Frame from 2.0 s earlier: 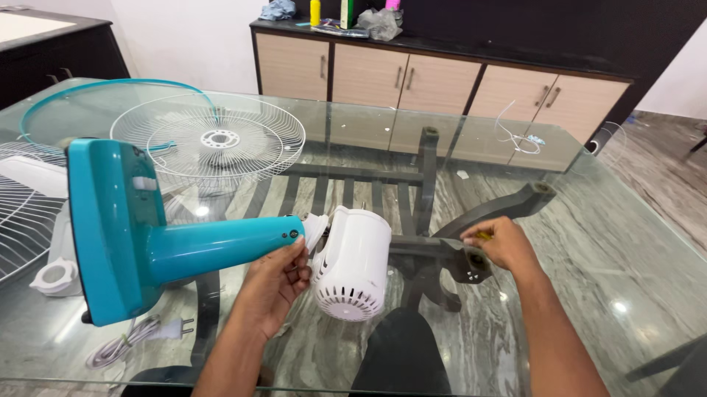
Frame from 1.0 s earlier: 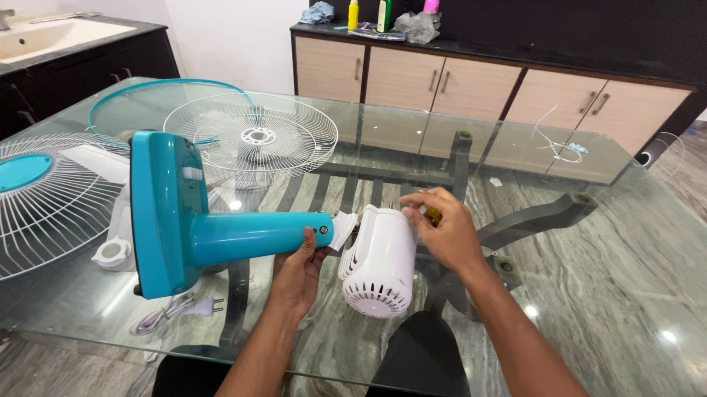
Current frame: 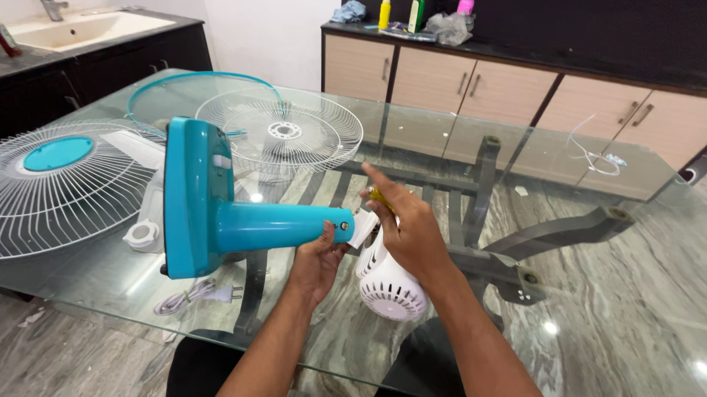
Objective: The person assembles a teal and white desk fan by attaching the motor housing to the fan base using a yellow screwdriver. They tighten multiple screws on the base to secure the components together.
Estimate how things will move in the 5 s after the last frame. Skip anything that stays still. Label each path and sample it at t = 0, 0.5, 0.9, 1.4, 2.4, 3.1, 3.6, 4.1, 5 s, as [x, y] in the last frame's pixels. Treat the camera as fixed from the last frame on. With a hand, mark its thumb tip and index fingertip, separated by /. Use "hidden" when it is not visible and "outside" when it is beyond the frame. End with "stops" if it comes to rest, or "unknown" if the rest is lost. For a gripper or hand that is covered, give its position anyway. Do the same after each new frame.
yellow screwdriver: [378, 197] [386, 196] [385, 198] [391, 199] [421, 192] [365, 206] [358, 203] stops
right hand: [370, 204]/[364, 165] [375, 195]/[394, 183] [373, 196]/[391, 183] [383, 195]/[399, 185] [432, 176]/[433, 156] [352, 236]/[349, 218] [347, 235]/[347, 225] stops

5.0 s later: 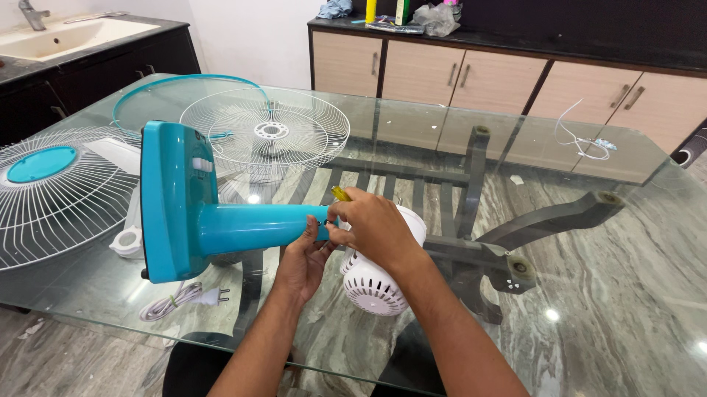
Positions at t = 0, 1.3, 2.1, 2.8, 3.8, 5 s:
white fan motor housing: [378, 271] [377, 270] [383, 256] [376, 256] stops
yellow screwdriver: [342, 195] [339, 199] [511, 186] [530, 226] [528, 227] [420, 239]
long metal bolt: [329, 223] hidden [475, 198] [506, 246] [505, 251] [504, 254]
right hand: [331, 235]/[333, 221] [332, 231]/[327, 221] [477, 186]/[476, 180] [506, 239]/[506, 235] [503, 238]/[505, 237] [402, 229]/[399, 231]

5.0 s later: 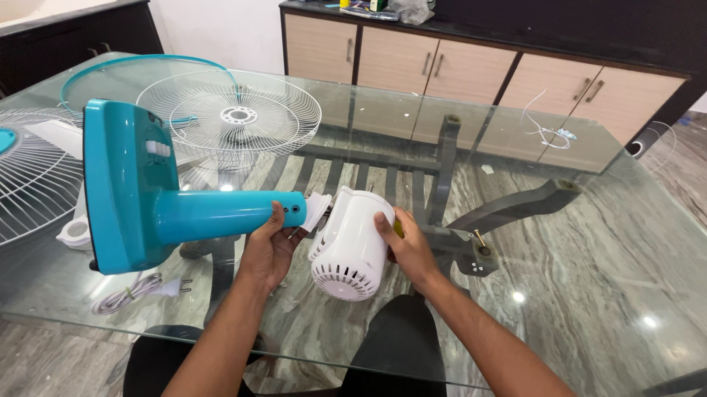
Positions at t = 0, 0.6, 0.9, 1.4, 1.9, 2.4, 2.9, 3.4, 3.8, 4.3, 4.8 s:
teal fan base with neck: [157, 198] [151, 202] [148, 199] [150, 200] [145, 206] [145, 207] [140, 205] [143, 202] [146, 201] [150, 199] [153, 194]
white fan motor housing: [352, 243] [348, 243] [346, 242] [343, 235] [346, 226] [348, 228] [349, 229] [355, 232] [369, 229] [382, 223] [383, 224]
left hand: [276, 202]/[287, 201] [288, 209]/[282, 198] [290, 207]/[278, 196] [299, 199]/[296, 195] [303, 192]/[301, 184] [305, 195]/[303, 188] [303, 197]/[302, 187] [304, 197]/[304, 190] [303, 198]/[302, 190] [303, 198]/[303, 196] [302, 197]/[301, 198]
right hand: [379, 215]/[377, 218] [372, 223]/[369, 216] [367, 230]/[370, 214] [369, 220]/[385, 205] [370, 219]/[382, 210] [368, 218]/[373, 209] [370, 215]/[388, 193] [364, 220]/[386, 198] [378, 214]/[397, 198] [395, 207]/[410, 194] [393, 206]/[407, 194]

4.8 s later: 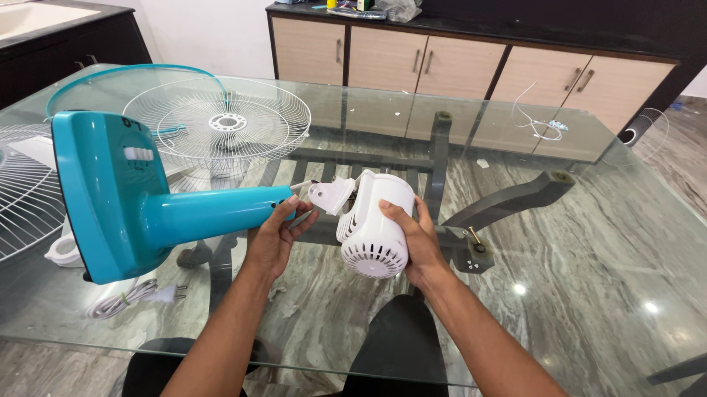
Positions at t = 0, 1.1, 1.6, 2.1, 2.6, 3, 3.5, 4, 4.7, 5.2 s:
teal fan base with neck: [139, 205] [143, 202] [153, 194] [157, 195] [156, 195] [143, 211] [149, 207] [162, 194] [173, 194] [181, 197]
white fan motor housing: [377, 224] [378, 224] [384, 222] [392, 221] [388, 223] [383, 231] [381, 230] [372, 229] [395, 205] [394, 201]
yellow screwdriver: hidden hidden [422, 209] [427, 205] [421, 207] [417, 212] [405, 210] [389, 208] [427, 198] [431, 198]
left hand: [293, 201]/[293, 202] [292, 200]/[292, 201] [292, 199]/[293, 188] [295, 198]/[296, 189] [296, 199]/[297, 189] [302, 204]/[298, 183] [303, 203]/[299, 186] [301, 199]/[300, 200] [300, 197]/[305, 202] [299, 202]/[310, 215]
right hand: [386, 205]/[400, 192] [384, 207]/[406, 193] [388, 205]/[412, 189] [393, 203]/[405, 188] [387, 204]/[399, 189] [390, 201]/[395, 200] [415, 207]/[414, 196] [357, 270]/[373, 193] [400, 236]/[409, 186] [404, 233]/[412, 183]

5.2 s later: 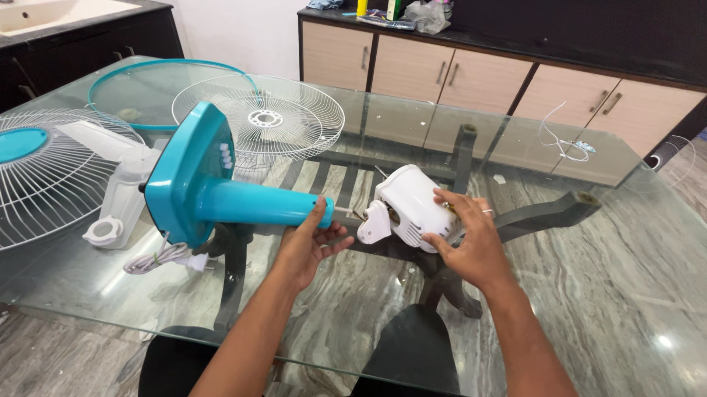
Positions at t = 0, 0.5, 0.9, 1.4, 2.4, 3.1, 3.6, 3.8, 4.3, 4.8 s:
teal fan base with neck: [210, 187] [218, 192] [227, 197] [218, 198] [279, 226] [298, 232] [292, 225] [293, 221] [297, 219] [322, 232]
white fan motor housing: [415, 207] [415, 206] [420, 207] [414, 207] [424, 187] [423, 188] [394, 162] [383, 155] [387, 151] [387, 151]
yellow screwdriver: [453, 207] [466, 210] [479, 215] [406, 263] [445, 218] [437, 231] [426, 191] [419, 179] [413, 203] [397, 202]
left hand: [321, 201]/[330, 215] [334, 231]/[341, 235] [288, 256]/[292, 253] [187, 239]/[136, 199] [264, 293]/[241, 268] [242, 161]/[250, 159] [237, 181]/[243, 188] [240, 186]/[230, 192] [243, 184]/[236, 195] [239, 192]/[265, 206]
right hand: [422, 240]/[435, 190] [424, 243]/[452, 183] [444, 219]/[464, 186] [379, 268]/[380, 245] [435, 214]/[447, 194] [415, 226]/[450, 190] [412, 196]/[425, 161] [406, 184]/[420, 157] [389, 207]/[403, 190] [381, 201]/[389, 183]

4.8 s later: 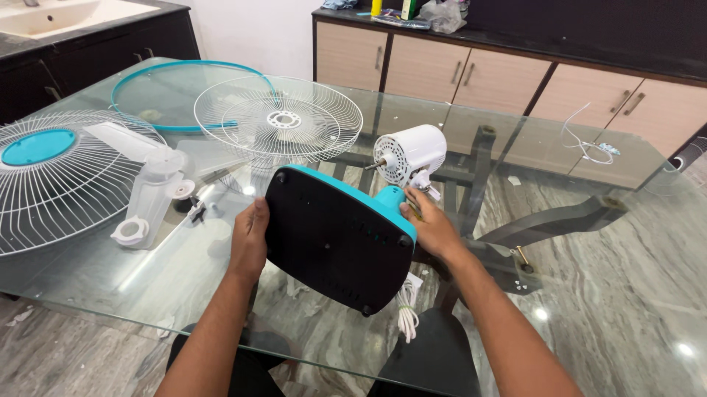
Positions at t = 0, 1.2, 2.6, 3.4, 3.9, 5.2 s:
teal fan base with neck: [340, 235] [340, 242] [357, 221] [349, 217] [334, 234] [405, 261]
white fan motor housing: [410, 154] [400, 152] [396, 133] stops
yellow screwdriver: [415, 206] [415, 197] [504, 199] [445, 200] [443, 216] [531, 258]
white wire fan grille with white hub ring: [283, 119] [283, 119] [283, 119] [283, 119] [283, 119] [246, 104]
left hand: [262, 195]/[285, 209] [301, 232]/[295, 230] [326, 212]/[258, 204] [440, 207]/[428, 176] [322, 134]/[312, 112] [264, 139]/[263, 139]
right hand: [400, 205]/[407, 187] [405, 201]/[409, 183] [485, 180]/[489, 184] [436, 195]/[436, 183] [397, 224]/[413, 195] [474, 269]/[497, 234]

